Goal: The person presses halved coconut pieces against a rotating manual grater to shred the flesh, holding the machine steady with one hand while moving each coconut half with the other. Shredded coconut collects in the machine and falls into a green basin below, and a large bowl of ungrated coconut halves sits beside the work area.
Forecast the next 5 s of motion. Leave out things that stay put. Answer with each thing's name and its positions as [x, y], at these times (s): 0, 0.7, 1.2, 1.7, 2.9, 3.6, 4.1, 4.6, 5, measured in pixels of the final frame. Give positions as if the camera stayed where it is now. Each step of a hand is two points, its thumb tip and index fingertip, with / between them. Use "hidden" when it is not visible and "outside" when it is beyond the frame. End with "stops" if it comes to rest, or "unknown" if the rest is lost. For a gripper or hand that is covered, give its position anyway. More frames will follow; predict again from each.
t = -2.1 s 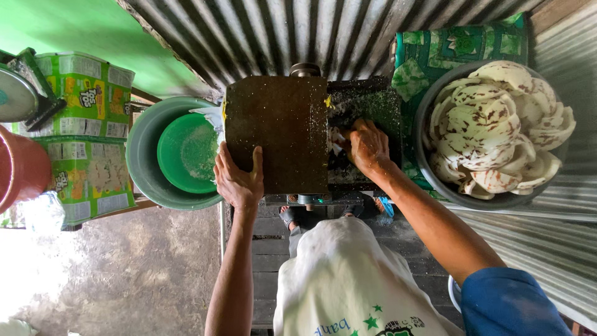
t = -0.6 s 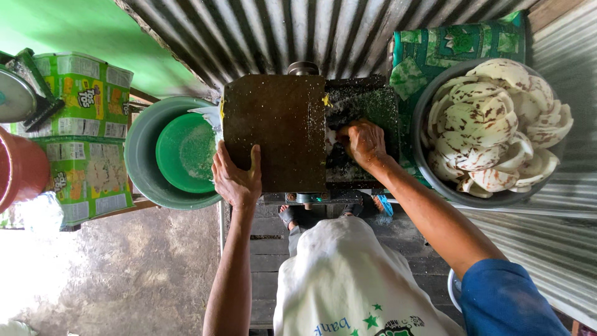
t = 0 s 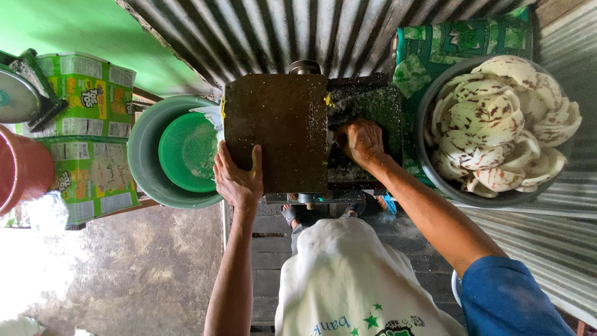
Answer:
speckled coconut half: [486, 114] [486, 114] [486, 114] [481, 116] [412, 122] [348, 144] [345, 147] [347, 140] [342, 137]
left hand: [258, 146]/[220, 141] [253, 146]/[215, 140] [247, 148]/[211, 142] [241, 148]/[206, 142] [251, 145]/[213, 139] [259, 145]/[221, 140] stops
right hand: [351, 135]/[347, 138] [339, 138]/[337, 138] [467, 152]/[497, 140] [462, 140]/[507, 113] [419, 133]/[412, 116] [355, 149]/[348, 129] [347, 149]/[340, 130] [359, 145]/[349, 122] [348, 140]/[339, 120]

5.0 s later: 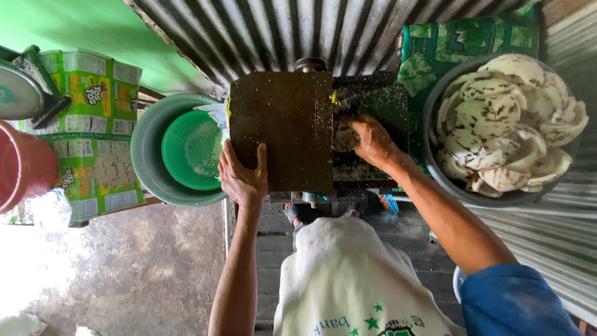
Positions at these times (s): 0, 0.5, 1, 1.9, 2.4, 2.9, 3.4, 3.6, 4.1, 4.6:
right hand: [351, 140]/[343, 119] [355, 142]/[360, 125] [355, 145]/[357, 129] [345, 141]/[353, 132] [354, 141]/[350, 130] [348, 141]/[350, 130] [347, 139]/[346, 135] [350, 139]/[347, 134] [352, 138]/[344, 135] [356, 141]/[340, 132]

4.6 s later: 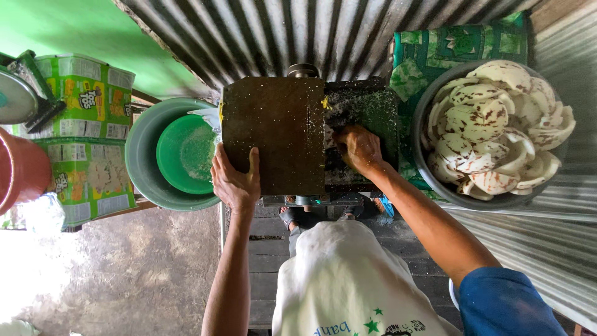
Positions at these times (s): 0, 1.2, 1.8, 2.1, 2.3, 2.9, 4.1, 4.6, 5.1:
speckled coconut half: [469, 154] [469, 154] [469, 154] [465, 157] [465, 158] [435, 137] [340, 137] stops
right hand: [350, 144]/[334, 136] [345, 136]/[332, 140] [459, 145]/[482, 129] [469, 180]/[475, 154] [471, 180]/[477, 161] [444, 146]/[450, 116] [350, 140]/[345, 123] [340, 141]/[348, 117] [344, 141]/[347, 128]

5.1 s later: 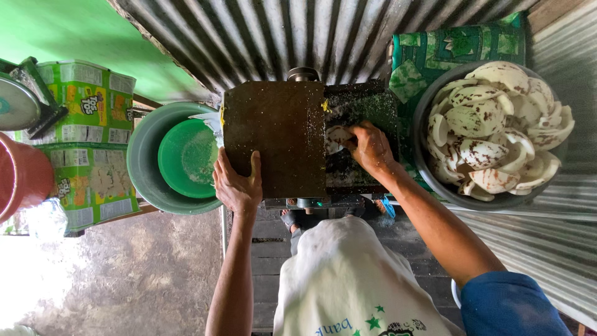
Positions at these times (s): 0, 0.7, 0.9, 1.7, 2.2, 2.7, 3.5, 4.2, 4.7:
curved speckled coconut piece: [438, 130] [438, 130] [438, 130] [438, 130] [438, 130] [438, 130] [432, 124] [362, 141] [344, 141]
right hand: [344, 143]/[347, 131] [351, 140]/[345, 135] [349, 138]/[345, 134] [338, 139]/[337, 135] [344, 142]/[334, 134] [343, 143]/[333, 137] [419, 130]/[436, 115] [372, 144]/[368, 124] [353, 147]/[353, 134]

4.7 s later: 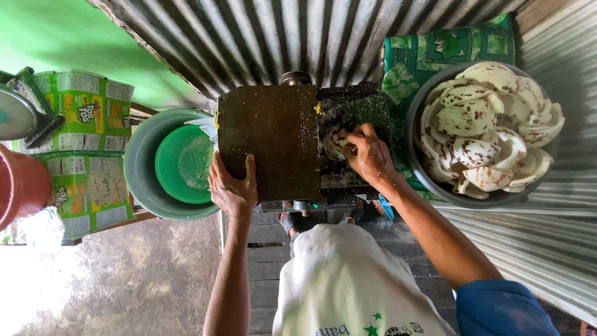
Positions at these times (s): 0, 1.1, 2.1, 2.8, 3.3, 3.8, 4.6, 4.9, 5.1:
curved speckled coconut piece: [339, 143] [331, 143] [329, 140] [330, 150] [329, 149] [328, 150] [328, 151] [342, 151] [343, 134]
right hand: [348, 149]/[348, 136] [346, 152]/[341, 146] [344, 153]/[343, 145] [348, 160]/[335, 145] [345, 158]/[332, 147] [342, 160]/[333, 148] [338, 158]/[337, 149] [345, 146]/[346, 142] [348, 133]/[349, 132]

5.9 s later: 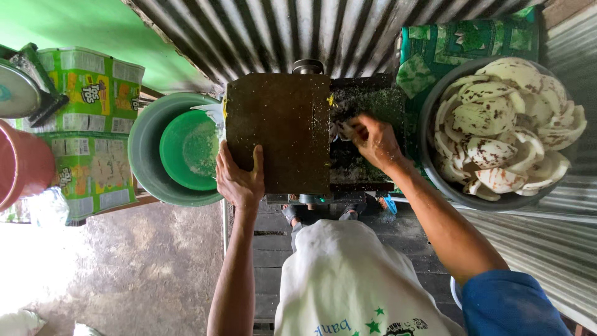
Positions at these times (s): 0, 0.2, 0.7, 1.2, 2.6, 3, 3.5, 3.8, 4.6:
curved speckled coconut piece: [346, 131] [342, 130] [340, 131] [338, 134] [337, 150] [333, 148] [336, 131] [335, 133] hidden
right hand: [348, 130]/[348, 125] [347, 131]/[349, 126] [345, 135]/[344, 128] [346, 136]/[344, 128] [346, 152]/[345, 148] [335, 148]/[341, 147] [347, 132]/[341, 130] [348, 132]/[337, 129] [350, 129]/[355, 137]

